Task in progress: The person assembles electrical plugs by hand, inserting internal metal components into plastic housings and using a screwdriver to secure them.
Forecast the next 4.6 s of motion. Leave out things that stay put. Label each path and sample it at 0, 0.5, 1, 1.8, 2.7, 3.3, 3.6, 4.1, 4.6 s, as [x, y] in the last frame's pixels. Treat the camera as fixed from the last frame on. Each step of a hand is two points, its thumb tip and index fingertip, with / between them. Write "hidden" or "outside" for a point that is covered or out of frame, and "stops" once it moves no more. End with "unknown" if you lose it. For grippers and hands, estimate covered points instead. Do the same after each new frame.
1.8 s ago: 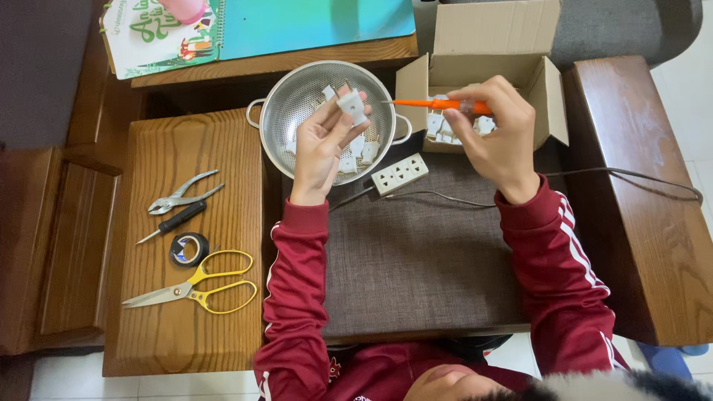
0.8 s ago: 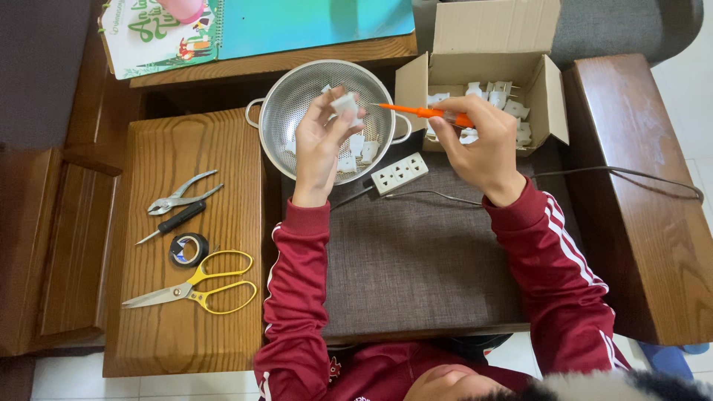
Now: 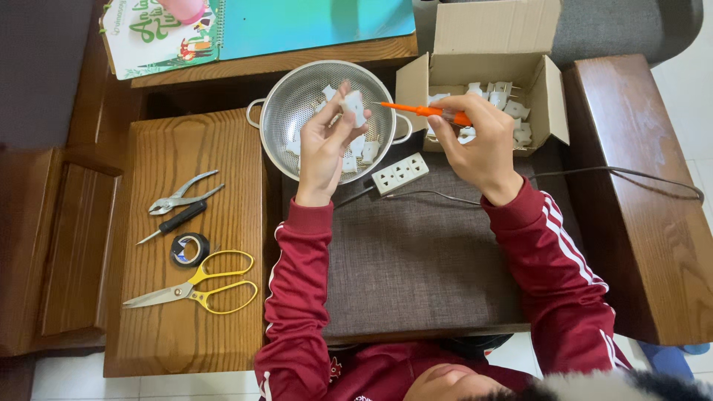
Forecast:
left hand: [353, 111]/[350, 86] [336, 108]/[343, 99] [344, 108]/[347, 99] [347, 112]/[353, 100] [357, 113]/[356, 103] [365, 117]/[358, 105] stops
right hand: [432, 112]/[432, 103] [434, 111]/[435, 102] [422, 120]/[419, 106] [424, 118]/[423, 107] [423, 119]/[420, 110] [425, 120]/[418, 119] [421, 120]/[416, 115] [435, 112]/[423, 110] [437, 116]/[436, 103]

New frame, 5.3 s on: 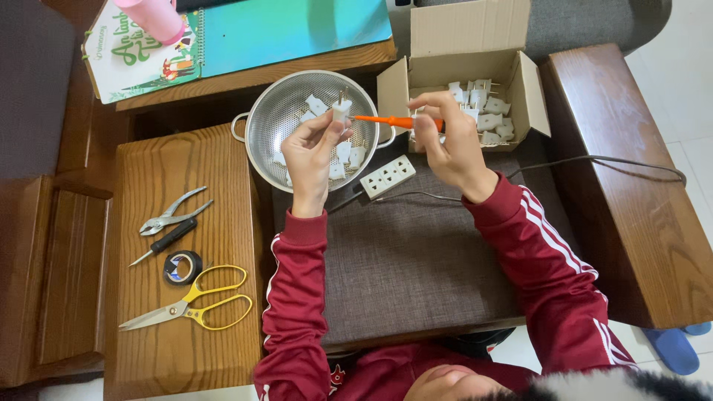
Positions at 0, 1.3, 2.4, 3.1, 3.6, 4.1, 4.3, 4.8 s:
orange screwdriver: [400, 121] [398, 122] [399, 123] [399, 121] [404, 121] [425, 103] [430, 98] [438, 92]
white plug housing half: [341, 113] [342, 114] [342, 115] [343, 115] [353, 119] [359, 124] [364, 127] [392, 153]
left hand: [342, 123]/[337, 113] [342, 122]/[338, 113] [342, 121]/[340, 113] [341, 119]/[341, 113] [343, 120]/[352, 121] [347, 120]/[363, 121] [355, 127]/[365, 124] [386, 152]/[395, 144]
right hand: [416, 119]/[411, 105] [420, 115]/[412, 106] [419, 117]/[412, 107] [416, 116]/[413, 107] [412, 118]/[418, 109] [441, 96]/[444, 91] [446, 92]/[447, 92] [453, 84]/[456, 85]

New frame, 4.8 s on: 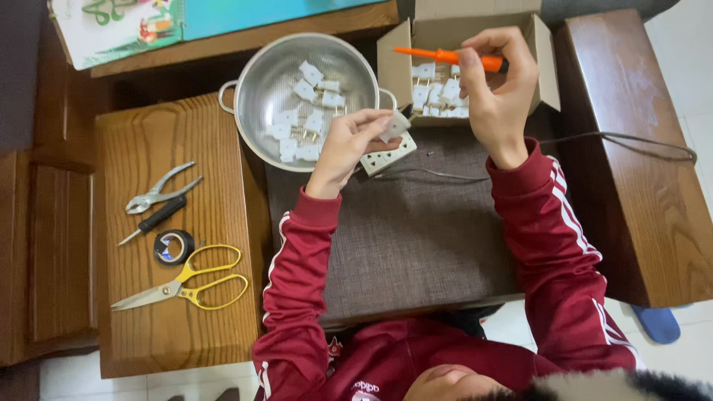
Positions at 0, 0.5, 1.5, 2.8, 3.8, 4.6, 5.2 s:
orange screwdriver: [449, 57] [441, 60] [478, 59] [406, 117] [407, 112] [419, 116] [439, 140]
white plug housing half: [393, 126] [401, 195] [358, 99] [379, 111] [382, 100] [361, 187] [364, 199]
white plug housing half: hidden hidden hidden [373, 120] [376, 110] [400, 135] [447, 164]
left hand: [388, 124]/[397, 115] [402, 198]/[403, 199] [353, 100]/[354, 91] [383, 109]/[379, 78] [384, 105]/[386, 88] [380, 177]/[387, 174] [384, 196]/[384, 196]
right hand: [467, 47]/[469, 50] [459, 52]/[461, 55] [465, 55]/[453, 60] [383, 120]/[373, 97] [388, 109]/[381, 100] [407, 123]/[399, 115] [445, 152]/[446, 143]

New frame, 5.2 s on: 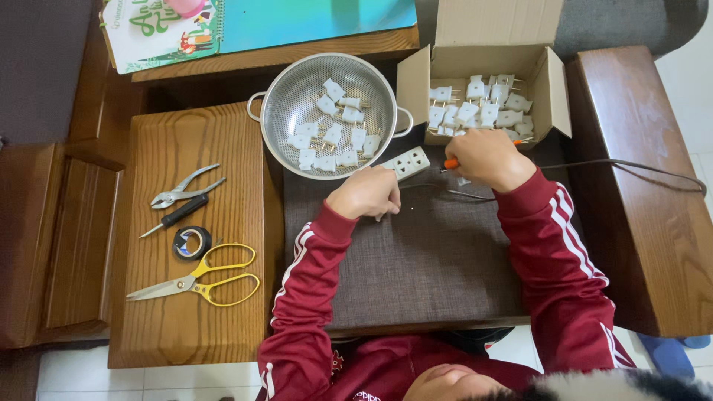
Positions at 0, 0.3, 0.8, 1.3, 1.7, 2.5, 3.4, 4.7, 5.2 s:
orange screwdriver: [453, 163] [449, 151] [433, 122] [438, 121] [453, 117] [435, 105] [436, 104] [433, 109] [429, 111]
brass plug pin: hidden hidden [403, 125] [397, 116] [388, 113] [371, 109] [367, 104] [362, 103] [369, 108]
left hand: [397, 212]/[398, 213] [401, 203]/[407, 202] [399, 132]/[400, 116] [386, 122]/[387, 105] [379, 119]/[376, 99] [372, 116]/[374, 106] [369, 116]/[366, 97] [363, 112]/[360, 95] [370, 116]/[367, 100]
right hand: [459, 175]/[459, 166] [452, 164]/[458, 155] [418, 126]/[420, 130] [420, 120]/[413, 118] [456, 96]/[443, 85] [448, 105]/[455, 91] [453, 100]/[457, 92] [448, 103]/[449, 101] [445, 104]/[446, 103]

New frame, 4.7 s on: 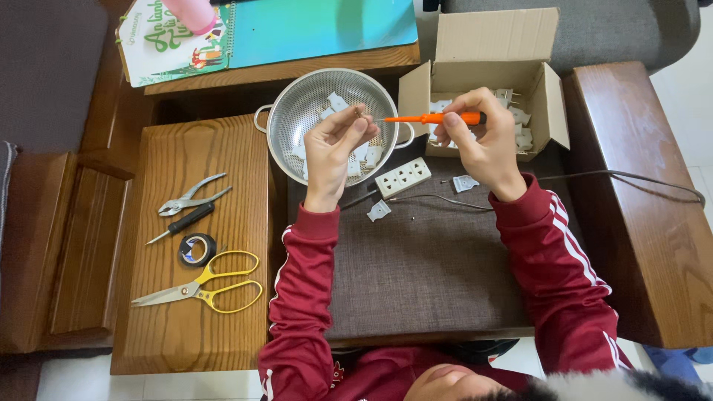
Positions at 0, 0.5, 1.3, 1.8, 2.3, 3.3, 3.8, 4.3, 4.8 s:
orange screwdriver: [432, 118] [429, 121] [433, 123] [435, 120] [430, 121] [428, 124] [431, 123] [434, 119] [423, 145]
brass plug pin: [364, 113] [371, 118] [376, 123] [363, 113] [370, 117] [373, 119] [376, 120] [375, 116] [396, 136]
left hand: [365, 122]/[362, 105] [372, 125]/[369, 110] [376, 128]/[373, 113] [361, 121]/[362, 106] [369, 123]/[368, 109] [371, 123]/[368, 109] [375, 125]/[372, 110] [372, 123]/[368, 104] [384, 127]/[382, 109]
right hand: [447, 113]/[448, 111] [444, 113]/[445, 112] [448, 109]/[453, 99] [455, 108]/[448, 112] [447, 109]/[443, 111] [439, 120]/[442, 114] [442, 120]/[453, 108] [441, 122]/[451, 113] [407, 145]/[405, 139]

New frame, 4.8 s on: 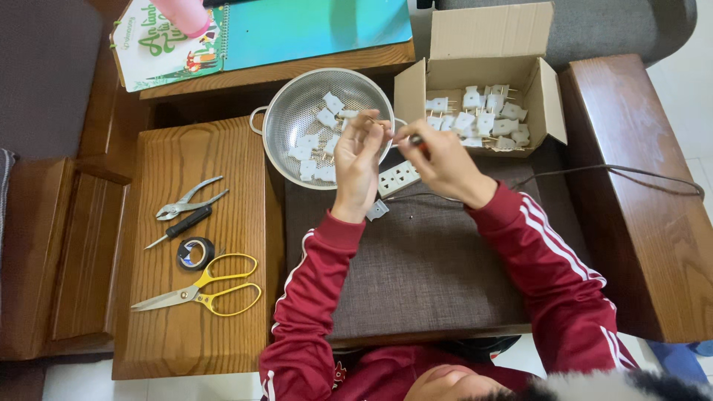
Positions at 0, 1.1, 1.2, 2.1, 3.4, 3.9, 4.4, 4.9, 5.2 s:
orange screwdriver: [419, 144] [421, 189] [421, 193] [430, 180] [443, 124] [439, 127] [432, 124] stops
brass plug pin: [391, 136] [368, 219] [366, 225] [364, 231] stops
brass plug pin: [373, 121] [339, 110] [339, 111] [353, 115] [369, 122] stops
left hand: [379, 126]/[377, 108] [341, 115]/[333, 96] [342, 116]/[331, 93] [343, 121]/[348, 98] [370, 130]/[362, 111] [371, 129]/[364, 111] [367, 126]/[363, 112] stops
right hand: [403, 144]/[401, 138] [381, 212]/[376, 210] [376, 223]/[374, 221] [372, 203]/[373, 197] [453, 115]/[451, 113] [448, 118]/[447, 116] [439, 122]/[448, 112] [439, 122]/[444, 110] [440, 121]/[449, 107]

